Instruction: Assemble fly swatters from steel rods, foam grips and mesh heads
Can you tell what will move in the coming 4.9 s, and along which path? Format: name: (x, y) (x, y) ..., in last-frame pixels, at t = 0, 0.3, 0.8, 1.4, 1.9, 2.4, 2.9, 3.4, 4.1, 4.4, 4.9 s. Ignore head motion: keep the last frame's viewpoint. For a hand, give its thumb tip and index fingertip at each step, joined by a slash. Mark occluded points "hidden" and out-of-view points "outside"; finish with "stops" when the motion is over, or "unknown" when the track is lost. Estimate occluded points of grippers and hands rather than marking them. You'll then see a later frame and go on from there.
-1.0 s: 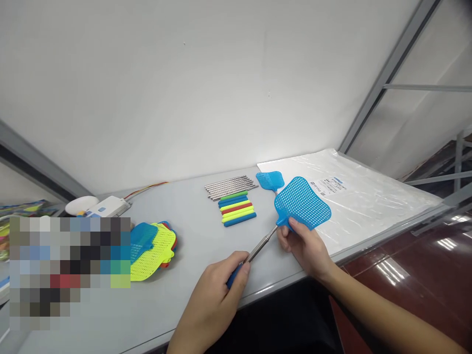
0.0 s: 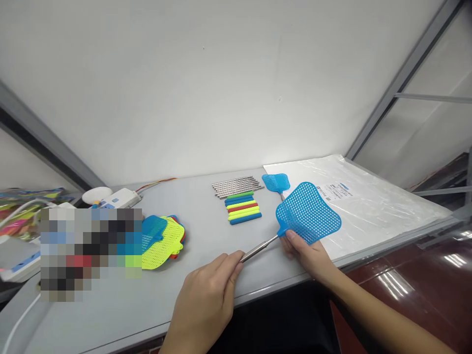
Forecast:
blue mesh swatter head: (308, 213) (305, 213) (305, 211) (299, 214) (297, 224) (335, 218) (384, 196) (406, 211) (416, 182) (453, 180) (462, 143)
steel rod with blue grip: (245, 257) (243, 258) (251, 257) (246, 254) (251, 265) (252, 270) (273, 265) (278, 279) (267, 258) (289, 260) (300, 242)
left hand: (238, 268)/(245, 255) (237, 269)/(244, 257) (245, 265)/(251, 259) (241, 262)/(247, 255) (250, 270)/(251, 270) (240, 281)/(239, 294) (253, 281)/(256, 276) (266, 283)/(266, 293) (246, 278)/(243, 284) (255, 279)/(251, 284) (251, 275)/(247, 282)
right hand: (288, 231)/(294, 249) (288, 230)/(294, 249) (286, 231)/(293, 246) (283, 229)/(290, 248) (275, 247)/(282, 270) (295, 230)/(302, 253) (289, 237)/(298, 259) (281, 263)/(301, 289) (310, 225)/(311, 249) (295, 236)/(298, 264) (316, 219)/(321, 243)

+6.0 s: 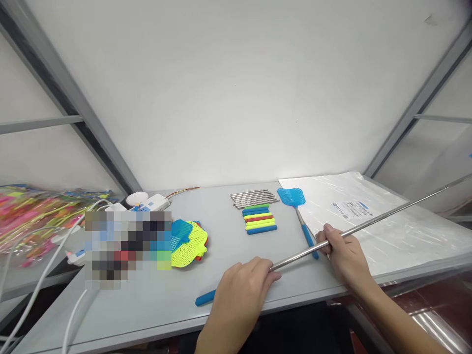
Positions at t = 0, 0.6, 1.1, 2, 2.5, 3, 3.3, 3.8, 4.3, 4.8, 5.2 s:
blue mesh swatter head: hidden outside (464, 193) (361, 219) (345, 222) (339, 182) (329, 169) (312, 194) (311, 197) (312, 200) (316, 200)
steel rod with blue grip: (339, 236) (334, 233) (329, 242) (263, 254) (278, 256) (310, 250) (336, 222) (316, 231) (313, 233) stops
left hand: (271, 272)/(269, 274) (239, 271)/(238, 267) (250, 272)/(253, 270) (215, 273)/(216, 266) (259, 265)/(260, 272) (306, 284)/(305, 259) (287, 268)/(292, 254) (264, 244)/(265, 235) (257, 247)/(259, 241) (290, 262)/(295, 252) (306, 269)/(311, 255)
right hand: (323, 226)/(327, 253) (343, 213)/(330, 222) (326, 222)/(301, 218) (331, 217)/(310, 216) (338, 226)/(318, 219) (304, 235)/(293, 228) (325, 206)/(333, 191) (313, 218)/(313, 208) (313, 220)/(314, 204) (309, 221)/(310, 206) (310, 221)/(310, 217)

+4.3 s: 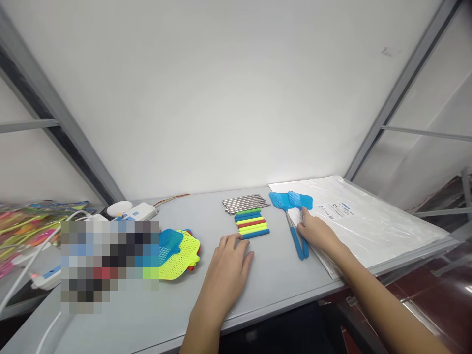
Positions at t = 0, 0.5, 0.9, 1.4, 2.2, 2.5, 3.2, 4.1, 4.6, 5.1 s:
steel rod with blue grip: (303, 235) (300, 236) (301, 235) (301, 239) (293, 229) stops
telescopic steel rod: hidden hidden hidden hidden (248, 211) (246, 211) (245, 209) (256, 257) (254, 260) (254, 250)
blue foam grip: (255, 234) (255, 234) (255, 234) (255, 234) (255, 234) (255, 234) (266, 249) (227, 270) (232, 276) (226, 273)
left hand: (251, 253)/(253, 247) (283, 265)/(288, 255) (299, 271)/(302, 257) (300, 271)/(303, 257) (250, 261)/(250, 251) (255, 262)/(250, 245) (265, 255)/(264, 253) (230, 275)/(231, 274) (234, 280)/(233, 279) (227, 278)/(228, 279)
right hand: (302, 223)/(303, 208) (299, 224)/(299, 209) (300, 224)/(300, 220) (301, 225)/(301, 226) (248, 202)/(248, 205) (252, 207)/(252, 211) (252, 206)/(251, 206) (268, 248)/(257, 247) (266, 252)/(254, 252) (255, 247)/(261, 242)

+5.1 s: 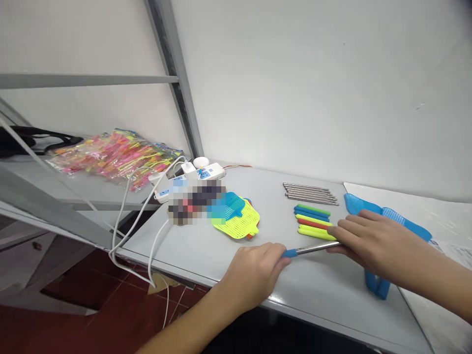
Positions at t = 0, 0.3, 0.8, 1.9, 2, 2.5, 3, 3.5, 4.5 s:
telescopic steel rod: (321, 247) (316, 257) (298, 250) (220, 227) (229, 230) (294, 249) (317, 249) (319, 253) (326, 260)
blue foam grip: (285, 254) (288, 259) (277, 251) hidden hidden (242, 294) (297, 305) (293, 309) hidden
blue mesh swatter head: (226, 206) (226, 206) (226, 206) (249, 228) (248, 225) (324, 196) (352, 209) (354, 211) (360, 220)
left hand: (285, 259)/(282, 259) (287, 264)/(278, 268) (274, 258)/(268, 265) (216, 230)/(217, 250) (224, 234)/(225, 253) (292, 255)/(290, 266) (317, 252)/(320, 273) (323, 253)/(323, 276) (329, 263)/(326, 288)
right hand: (327, 246)/(332, 243) (324, 254)/(334, 262) (301, 249)/(314, 257) (260, 224)/(263, 221) (255, 216)/(261, 214) (325, 207)/(329, 221) (351, 221)/(366, 242) (354, 225)/(372, 248) (349, 235)/(359, 251)

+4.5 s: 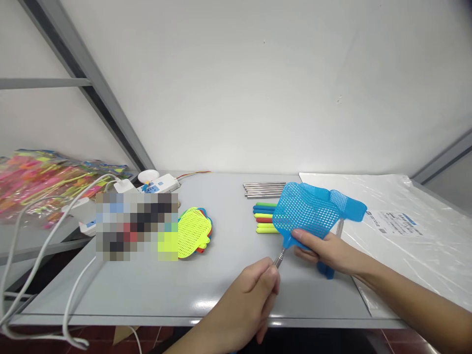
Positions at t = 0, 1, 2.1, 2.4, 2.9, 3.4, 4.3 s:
telescopic steel rod: (277, 263) (288, 313) (334, 326) (341, 295) (366, 286) (439, 284) (366, 243)
blue foam grip: hidden outside hidden hidden hidden hidden (179, 347)
blue mesh swatter head: (305, 213) (327, 253) outside outside outside hidden hidden
left hand: (276, 267)/(276, 295) (301, 309)/(304, 344) outside (277, 347)/outside (271, 337)/outside (309, 327)/outside (189, 347)/(197, 311)
right hand: (292, 233)/(305, 245) (306, 267)/(327, 301) (328, 292)/(324, 316) (380, 247)/(365, 275) (367, 259)/(385, 307) (382, 263)/(364, 290) (418, 187)/(398, 206)

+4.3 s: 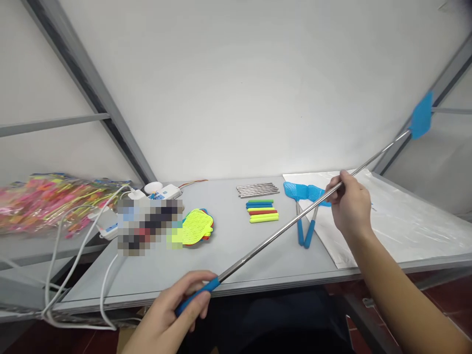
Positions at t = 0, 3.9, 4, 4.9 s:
telescopic steel rod: (313, 206) (263, 270) (273, 262) (256, 240)
blue foam grip: (198, 296) hidden (195, 296) (192, 261)
blue mesh swatter head: (421, 116) (333, 238) (340, 236) (323, 219)
right hand: (343, 170)/(335, 184) (297, 228)/(280, 216) (300, 227)/(282, 216) (323, 218)/(327, 205)

